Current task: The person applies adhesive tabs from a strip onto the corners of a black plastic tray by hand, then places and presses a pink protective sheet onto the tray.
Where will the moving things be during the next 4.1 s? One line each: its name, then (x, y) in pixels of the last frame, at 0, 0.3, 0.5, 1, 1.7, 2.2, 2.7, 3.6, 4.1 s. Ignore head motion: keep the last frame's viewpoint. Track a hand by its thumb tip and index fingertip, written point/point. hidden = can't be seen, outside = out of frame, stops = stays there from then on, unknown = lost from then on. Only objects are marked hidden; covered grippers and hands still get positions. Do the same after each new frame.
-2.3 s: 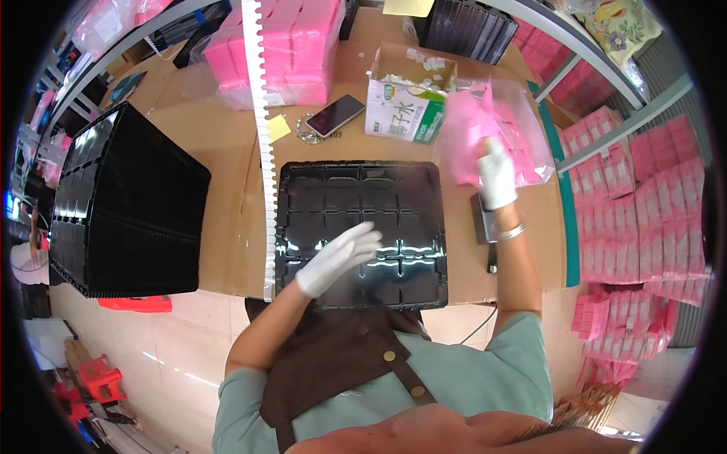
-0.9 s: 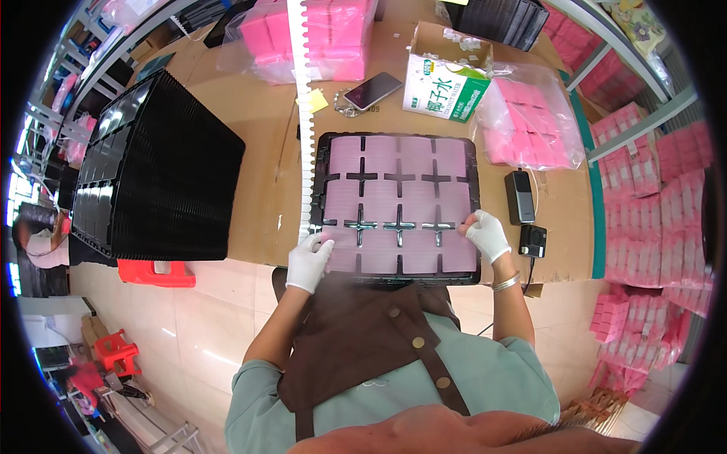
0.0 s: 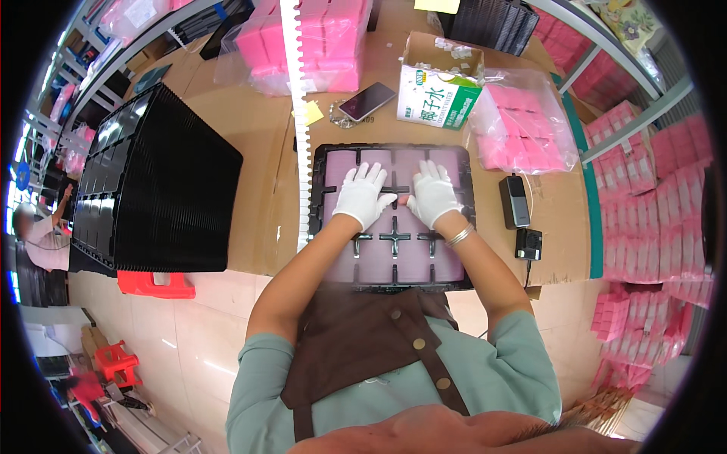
black plastic tray: (394, 216) (394, 216) (394, 216) (394, 216) (391, 215) (392, 217) (395, 211) (103, 171) (104, 191)
left hand: (389, 194)/(380, 169) (369, 199)/(365, 170) (359, 189)/(350, 163) (359, 182)/(347, 164) (319, 286)/(327, 280) (311, 264)/(310, 254) (324, 257)/(308, 248) (122, 216)/(119, 210) (251, 197)/(246, 187)
right hand: (405, 201)/(419, 173) (415, 197)/(443, 170) (424, 187)/(450, 162) (421, 188)/(447, 158) (461, 290)/(457, 275) (490, 260)/(486, 253) (474, 253)/(490, 245) (386, 281)/(384, 272) (382, 249)/(379, 246)

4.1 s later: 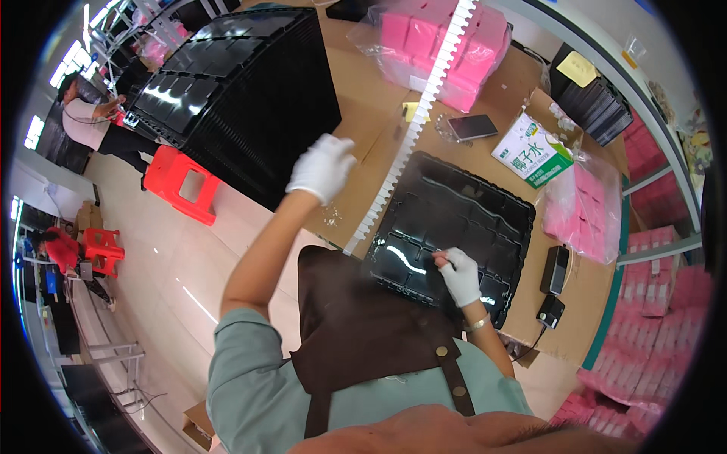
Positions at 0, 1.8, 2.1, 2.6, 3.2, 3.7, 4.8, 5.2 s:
white adhesive tab strip: (416, 125) (335, 112) (337, 128) (330, 136) (382, 136) (433, 119) (433, 141) (454, 154)
left hand: (348, 159)/(347, 148) (345, 183)/(346, 186) (355, 188)/(355, 190) (338, 190)/(339, 189) (387, 208)/(389, 212) (391, 201)/(393, 208) (382, 205)/(385, 208) (394, 208)/(395, 213)
right hand: (439, 260)/(436, 257) (372, 218)/(374, 215) (378, 223)/(380, 221) (397, 258)/(393, 252) (398, 236)/(400, 234) (517, 218)/(522, 213) (500, 270)/(499, 266) (496, 303)/(499, 301)

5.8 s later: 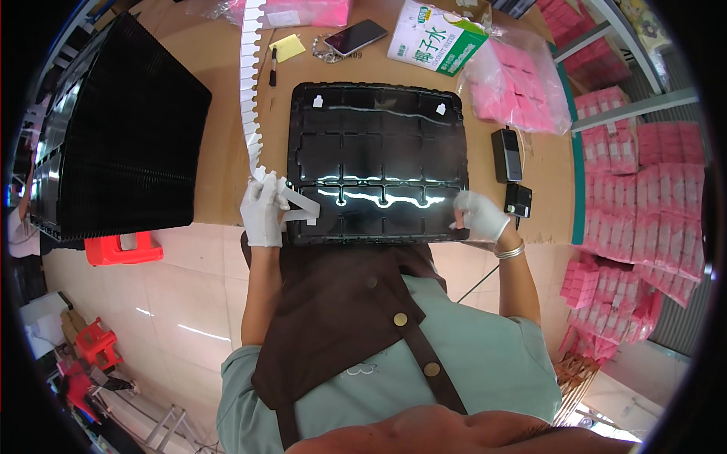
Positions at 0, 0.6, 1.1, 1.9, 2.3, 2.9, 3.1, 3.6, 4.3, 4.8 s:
white adhesive tab strip: (249, 91) (238, 74) (237, 75) (240, 77) (241, 79) (242, 80) (258, 78) (272, 56) stops
left hand: (271, 173)/(276, 177) (262, 184)/(265, 184) (260, 180)/(264, 182) (262, 179)/(266, 179) (253, 183)/(251, 178) (242, 189)/(233, 180) (252, 195)/(246, 188) (307, 199)/(296, 186) (305, 199)/(293, 185) (293, 201)/(283, 190)
right hand: (459, 222)/(461, 221) (445, 112)/(447, 111) (447, 114)/(451, 110) (455, 110)/(452, 108) (345, 101)/(340, 100) (336, 94)/(336, 94) (333, 125)/(329, 129) (329, 209)/(325, 207) outside (483, 102)/(485, 101)

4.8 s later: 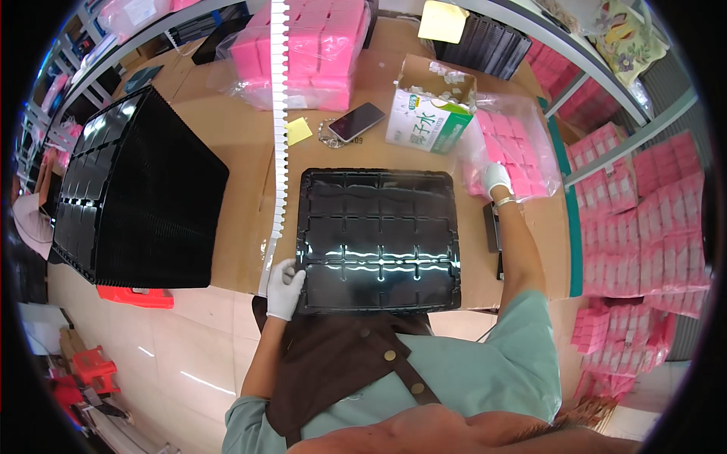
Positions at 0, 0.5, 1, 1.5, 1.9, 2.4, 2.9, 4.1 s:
pink protective sheet: hidden (470, 145) (387, 221) (379, 230) (380, 237) stops
left hand: (302, 273)/(293, 262) (366, 233)/(386, 229) (335, 227)/(338, 225) (321, 247)/(310, 227) (323, 259)/(307, 239) (386, 226)/(376, 201) (346, 201)/(334, 179) (320, 313)/(326, 306)
right hand: (480, 172)/(483, 171) (474, 175)/(469, 174) (454, 245)/(458, 235) (445, 252)/(447, 252) (441, 263)/(447, 263) (401, 229)/(416, 200) (409, 216)/(435, 188) (442, 307)/(440, 295)

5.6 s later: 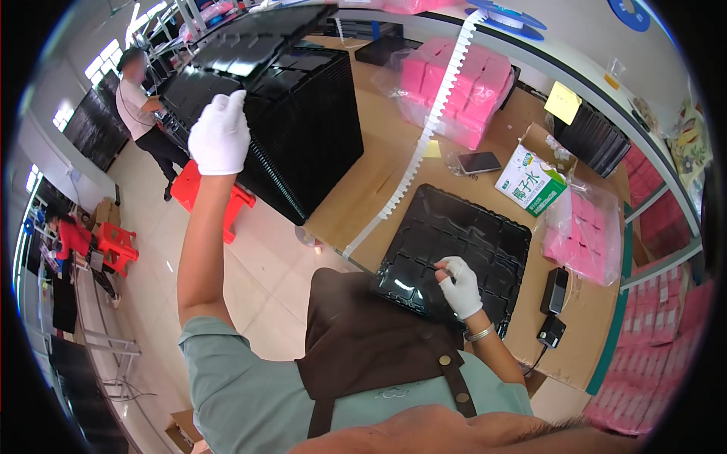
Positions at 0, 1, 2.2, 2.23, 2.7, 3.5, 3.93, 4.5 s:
black plastic tray: (250, 51) (266, 86) stops
white adhesive tab strip: (429, 134) (418, 141) (390, 131) (391, 130) (399, 148) (388, 152) (404, 147) (408, 140)
left hand: (238, 108)/(241, 94) (402, 202)/(399, 207) (375, 205)/(375, 211) (375, 205)/(375, 212) (390, 204)/(392, 211) (383, 213)/(385, 219) (395, 204)/(400, 208) (412, 213)/(412, 221)
right hand: (441, 274)/(441, 268) (429, 234)/(427, 231) (430, 203)/(439, 194) (420, 204)/(428, 196) (400, 229)/(402, 227) (394, 238)/(400, 233) (436, 239)/(437, 235) (516, 236)/(529, 228)

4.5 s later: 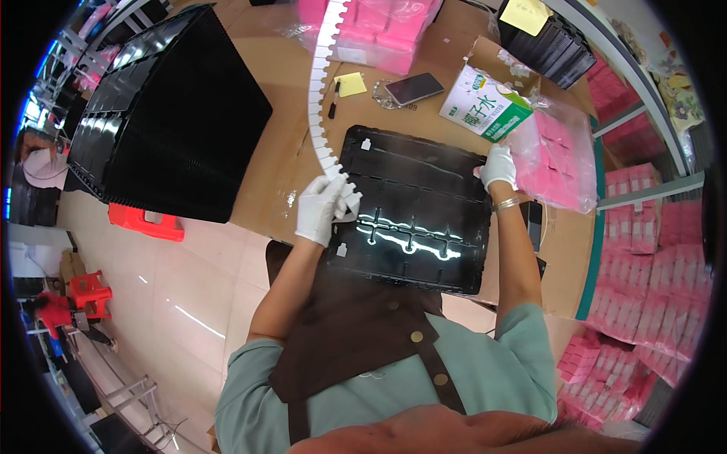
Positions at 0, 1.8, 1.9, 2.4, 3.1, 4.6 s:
white adhesive tab strip: (317, 86) (308, 108) (309, 109) (303, 108) (301, 110) (308, 93)
left hand: (342, 177)/(344, 186) (320, 180)/(323, 191) (321, 181)/(323, 192) (314, 181)/(316, 190) (311, 184)/(314, 190) (307, 188)/(310, 191)
right hand: (474, 167)/(488, 157) (470, 269)/(470, 266) (469, 269)/(469, 266) (472, 270)/(470, 270) (470, 265)/(469, 264) (493, 167)/(489, 168)

